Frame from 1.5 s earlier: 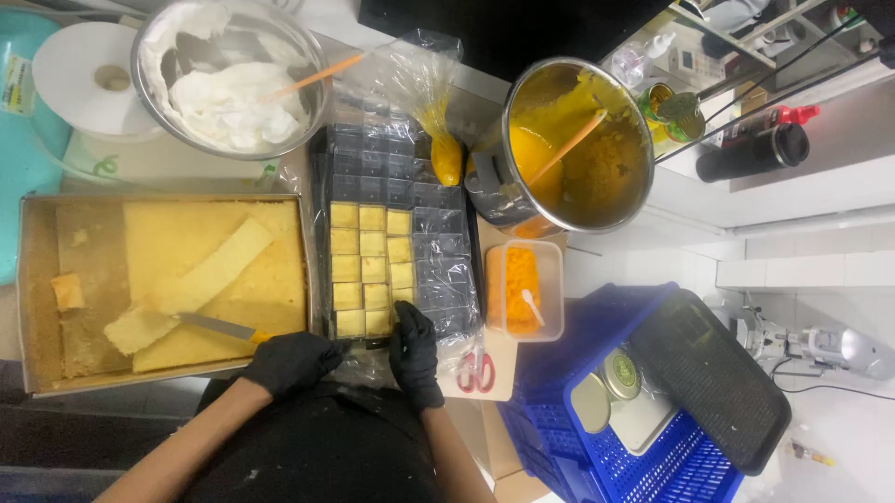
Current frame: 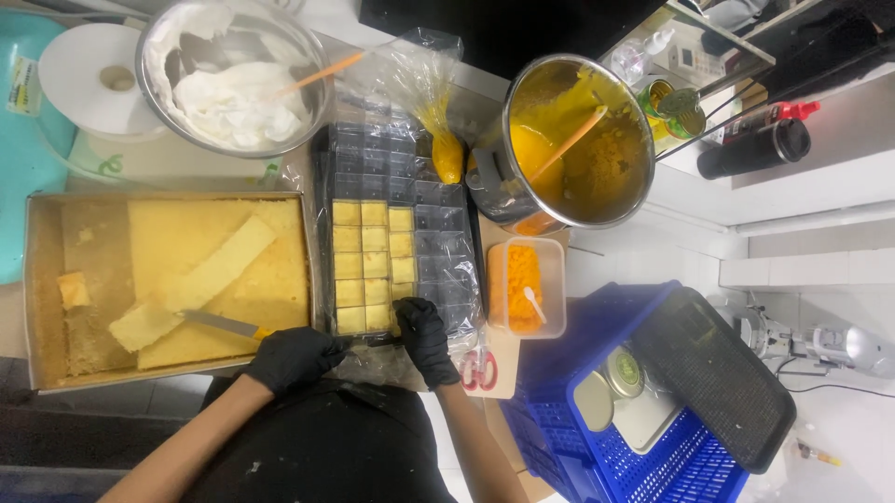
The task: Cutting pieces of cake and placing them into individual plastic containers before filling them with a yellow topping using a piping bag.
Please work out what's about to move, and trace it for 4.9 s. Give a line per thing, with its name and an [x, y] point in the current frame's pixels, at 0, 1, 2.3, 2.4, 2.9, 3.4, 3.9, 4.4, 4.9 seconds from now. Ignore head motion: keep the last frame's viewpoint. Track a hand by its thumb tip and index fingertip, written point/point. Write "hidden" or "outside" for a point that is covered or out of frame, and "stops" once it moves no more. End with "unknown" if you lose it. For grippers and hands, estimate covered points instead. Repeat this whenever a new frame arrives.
knife with yellow handle: [238, 327] [238, 327] [280, 285] [276, 287] [282, 288] [296, 271] [309, 265] [273, 265] [273, 265]
strip of sponge cake: [196, 284] [196, 284] [196, 291] [198, 290] [196, 288] [204, 293] [205, 302] stops
square of yellow cake: hidden hidden hidden hidden hidden [251, 234] [271, 247] [293, 261] [411, 315]
left hand: [345, 360]/[326, 360] [194, 292]/[159, 254] [237, 262]/[240, 246] [242, 267]/[240, 246] [236, 264]/[234, 245] [216, 249]/[234, 241] [261, 242]/[242, 227] [287, 262]/[286, 231] [408, 315]/[410, 296]
right hand: [397, 313]/[397, 303] [440, 286]/[439, 265] [306, 309]/[308, 289] [302, 313]/[295, 307] [305, 304]/[307, 298] [315, 302]/[315, 287] [304, 295]/[319, 271] [322, 283]/[337, 243] [443, 310]/[444, 293]

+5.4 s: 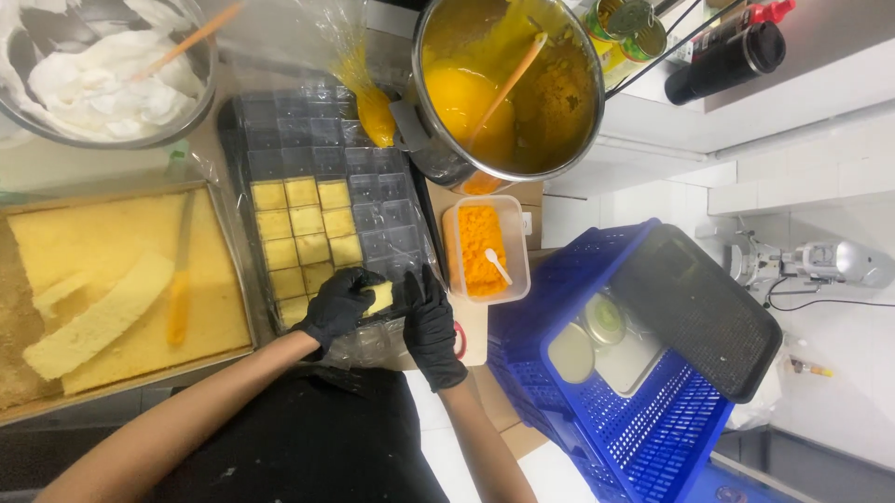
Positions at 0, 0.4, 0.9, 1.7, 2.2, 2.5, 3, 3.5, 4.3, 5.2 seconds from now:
knife with yellow handle: [182, 268] [182, 268] [182, 268] [182, 268] [182, 268] [182, 268] [182, 268] [182, 268] [176, 284] [204, 307]
strip of sponge cake: [103, 320] [103, 320] [103, 320] [103, 320] [103, 320] [103, 320] [103, 320] [118, 322] [79, 327] [77, 318]
square of yellow cake: [378, 298] [391, 299] [390, 304] [395, 302] [392, 300] [391, 301] stops
left hand: [375, 295]/[378, 281] [392, 296]/[390, 288] [393, 302]/[391, 290] [392, 271]/[374, 278] [389, 279]/[373, 296] [387, 296]/[375, 286] [345, 293]/[353, 275] [154, 320]/[128, 299] [106, 312]/[101, 279] [115, 286]/[127, 264]
right hand: [406, 290]/[426, 268] [432, 291]/[431, 266] [432, 302]/[431, 272] [428, 304]/[427, 277] [431, 303]/[428, 278] [430, 304]/[428, 280] [424, 315]/[421, 293] [187, 334]/[206, 324] [172, 302]/[203, 301] [220, 332]/[213, 303]

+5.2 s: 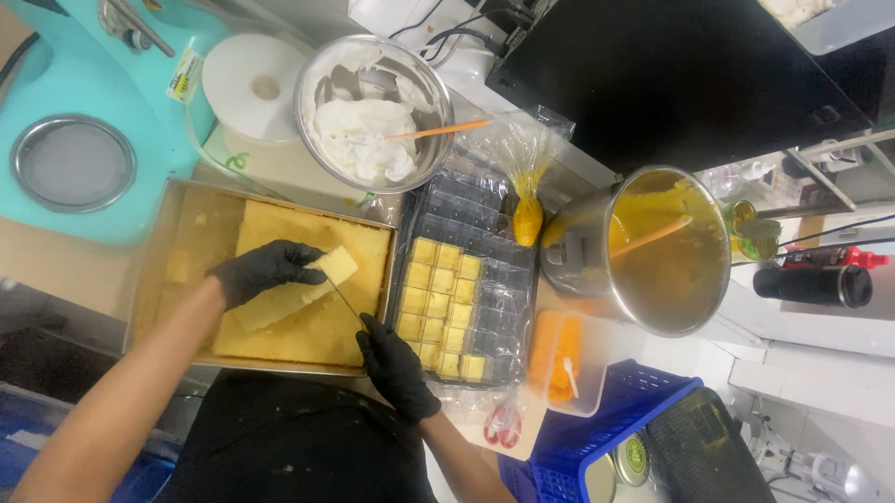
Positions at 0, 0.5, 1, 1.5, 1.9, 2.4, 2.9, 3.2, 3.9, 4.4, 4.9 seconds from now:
knife with yellow handle: [357, 316] [352, 299] [360, 321] [357, 323] [357, 326] [351, 317] [361, 325] [363, 333] [345, 333] [329, 320] [357, 339]
strip of sponge cake: [287, 295] [289, 298] [275, 305] [282, 308] [296, 292] [290, 302] [286, 299] [278, 294] [290, 315] [295, 332] [278, 316]
cake square with browned side: hidden hidden hidden hidden hidden hidden hidden hidden hidden [319, 295] [307, 236]
left hand: [320, 280]/[326, 262] [321, 281]/[329, 264] [306, 306]/[298, 283] [296, 319]/[289, 285] [308, 297]/[315, 279] [313, 301]/[318, 288] [302, 315]/[297, 271] [294, 326]/[249, 273] [285, 324]/[282, 294] [310, 320]/[308, 294] [284, 282]/[274, 283]
right hand: [360, 341]/[363, 315] [362, 330]/[355, 301] [355, 340]/[362, 320] [358, 342]/[362, 322] [358, 344]/[360, 322] [354, 336]/[356, 314] [363, 344]/[366, 324] [372, 352]/[368, 334] [349, 352]/[353, 334] [345, 341]/[342, 317] [371, 371]/[372, 340]

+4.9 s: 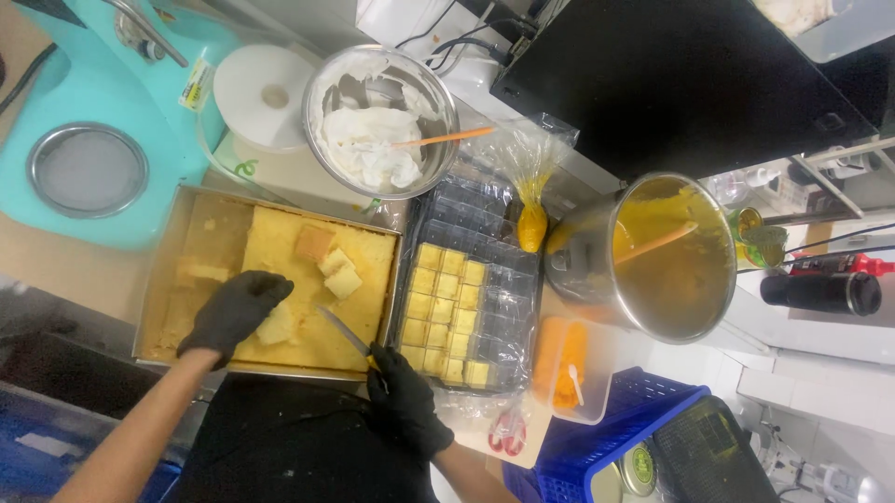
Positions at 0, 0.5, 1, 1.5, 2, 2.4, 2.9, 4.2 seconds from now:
square of yellow cake: [333, 263] [333, 263] [333, 263] [333, 263] [333, 263] [333, 263] hidden [473, 317]
square of yellow cake: [343, 281] [343, 281] [343, 281] [343, 281] [343, 281] [343, 281] hidden [478, 339]
cake square with browned side: [312, 243] [325, 248] [478, 345] [497, 349] [496, 354] hidden hidden hidden
left hand: [288, 289]/[279, 289] [328, 252]/[316, 235] [483, 359]/[489, 324] [499, 347]/[494, 331] [485, 352]/[494, 335] [497, 361]/[503, 335] [403, 292]/[402, 256] [498, 326]/[485, 303]
right hand: [375, 379]/[375, 347] [361, 357]/[361, 328] [479, 356]/[489, 342] [502, 353]/[509, 337] [516, 364]/[513, 344] [492, 356]/[492, 348] [490, 357]/[487, 349] [488, 344]/[492, 327]

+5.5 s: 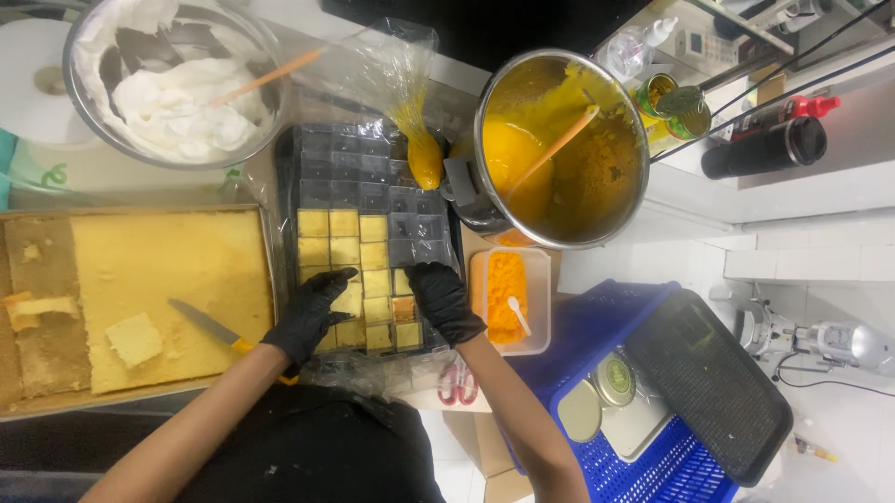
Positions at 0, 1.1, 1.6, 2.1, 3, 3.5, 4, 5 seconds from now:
strip of sponge cake: [134, 340] [134, 340] [134, 340] [134, 340] [134, 340] [134, 340] [134, 340] [398, 226]
square of yellow cake: [347, 298] [354, 270] [386, 247] [407, 253] [397, 256] hidden hidden [406, 264]
left hand: [346, 285]/[357, 274] [349, 279]/[344, 254] [389, 257]/[383, 227] [409, 252]/[404, 231] [361, 248]/[370, 239] [38, 307]/[36, 283] [82, 342]/[51, 323] [398, 227]/[396, 208]
right hand: [411, 271]/[414, 274] [398, 277]/[411, 282] [408, 272]/[412, 264] [430, 266]/[428, 255] [410, 250]/[414, 250] [399, 254]/[404, 251] [407, 257]/[408, 249] [405, 287]/[417, 266]

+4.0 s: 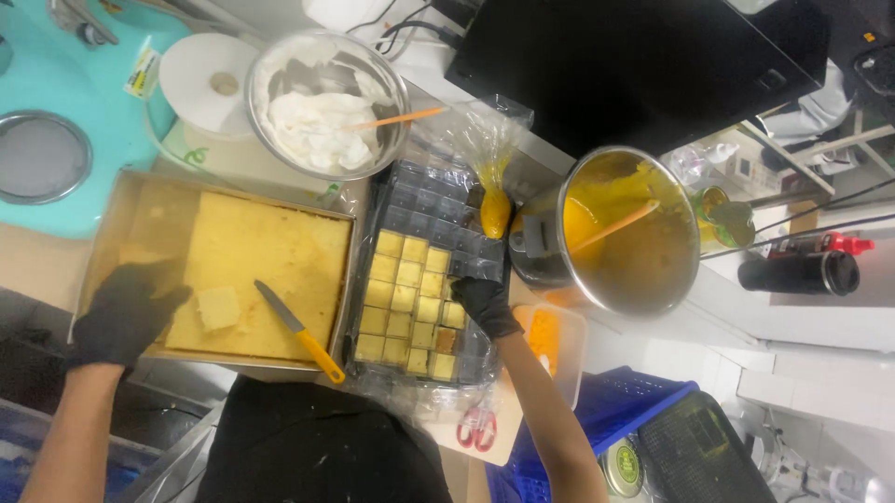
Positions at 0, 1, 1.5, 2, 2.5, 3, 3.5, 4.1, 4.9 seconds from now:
strip of sponge cake: [218, 307] [458, 264] [465, 265] [448, 272] [452, 275] [460, 279] [454, 275] [447, 271] [448, 266]
left hand: [182, 295]/[160, 274] [458, 264]/[459, 248] [460, 262]/[468, 245] [448, 265]/[456, 254] [454, 271]/[462, 252] [448, 276]/[452, 251] [455, 283]/[454, 251] [449, 297]/[444, 268] [430, 316]/[429, 297]
right hand: [453, 294]/[456, 287] [453, 318]/[469, 302] [488, 275]/[504, 277] [489, 290]/[498, 271] [462, 275]/[474, 270] [479, 267]/[490, 251] [470, 273]/[473, 273] [457, 269]/[468, 256] [429, 302]/[441, 273]

